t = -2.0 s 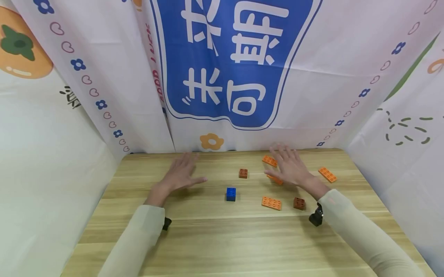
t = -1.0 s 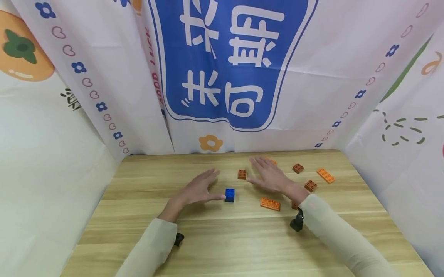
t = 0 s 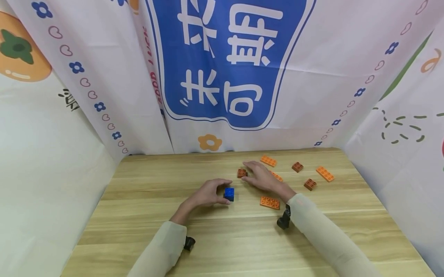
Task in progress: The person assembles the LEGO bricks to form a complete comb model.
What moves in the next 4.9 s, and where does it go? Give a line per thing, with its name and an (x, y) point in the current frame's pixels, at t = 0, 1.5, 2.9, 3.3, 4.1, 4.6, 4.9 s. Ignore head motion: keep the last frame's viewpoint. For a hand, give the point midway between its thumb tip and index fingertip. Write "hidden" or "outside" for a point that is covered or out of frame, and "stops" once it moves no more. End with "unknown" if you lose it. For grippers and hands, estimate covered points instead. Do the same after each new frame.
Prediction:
brown square LEGO brick: (241, 173) (241, 173) (236, 185) (233, 187) (231, 188) stops
right hand: (236, 170) (234, 172) (230, 185) (228, 188) (224, 188) stops

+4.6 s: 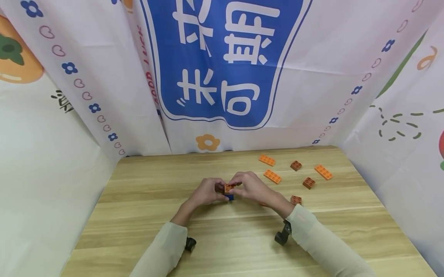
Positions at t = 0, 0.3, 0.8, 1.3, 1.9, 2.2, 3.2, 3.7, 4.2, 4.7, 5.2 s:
orange flat LEGO plate: (268, 203) (268, 203) (268, 203) (268, 203) (268, 203) (268, 203) (268, 203) (267, 200) (261, 196) (251, 192) (242, 188)
right hand: (222, 189) (221, 189) (221, 188) (228, 186) (243, 187) (249, 189) (258, 201) (257, 201) (250, 197) (241, 193) (233, 189)

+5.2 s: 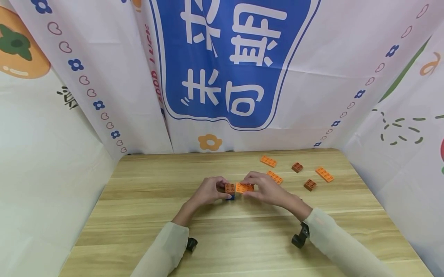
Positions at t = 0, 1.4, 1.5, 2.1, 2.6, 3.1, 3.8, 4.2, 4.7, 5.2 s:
orange flat LEGO plate: (244, 188) (235, 186) stops
right hand: (235, 189) (224, 188) (224, 187) (224, 187) (224, 188) (229, 184) (249, 185) (260, 186) (273, 189) (282, 195)

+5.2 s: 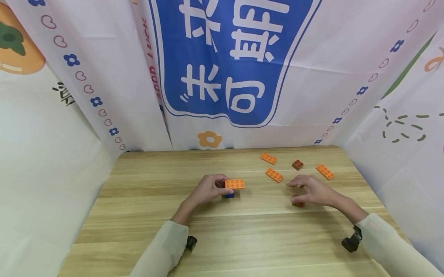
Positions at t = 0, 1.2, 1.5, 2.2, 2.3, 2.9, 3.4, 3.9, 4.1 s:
brown square LEGO brick: (298, 201) (297, 200) (296, 198) (288, 192) (286, 191) (271, 183) (258, 179) (249, 178) (244, 179)
right hand: (283, 193) (289, 201) (288, 199) (280, 193) (278, 192) (264, 184) (252, 181) (241, 180) (237, 180)

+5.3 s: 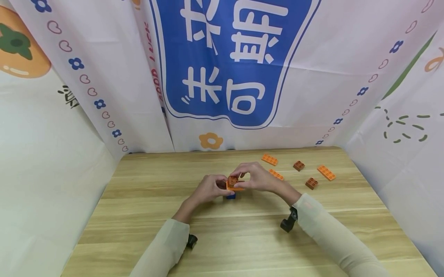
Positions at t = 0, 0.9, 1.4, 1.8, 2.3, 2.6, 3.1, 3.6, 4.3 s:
right hand: (226, 183) (224, 183) (223, 182) (223, 183) (223, 183) (223, 183) (229, 179) (241, 176) (259, 175)

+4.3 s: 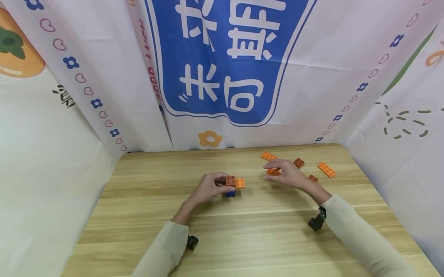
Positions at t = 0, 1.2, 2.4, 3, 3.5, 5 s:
orange flat LEGO plate: (274, 172) (274, 172) (273, 173) (269, 171) (264, 172) (243, 175)
right hand: (258, 173) (265, 172) (264, 172) (259, 171) (255, 171) (233, 176)

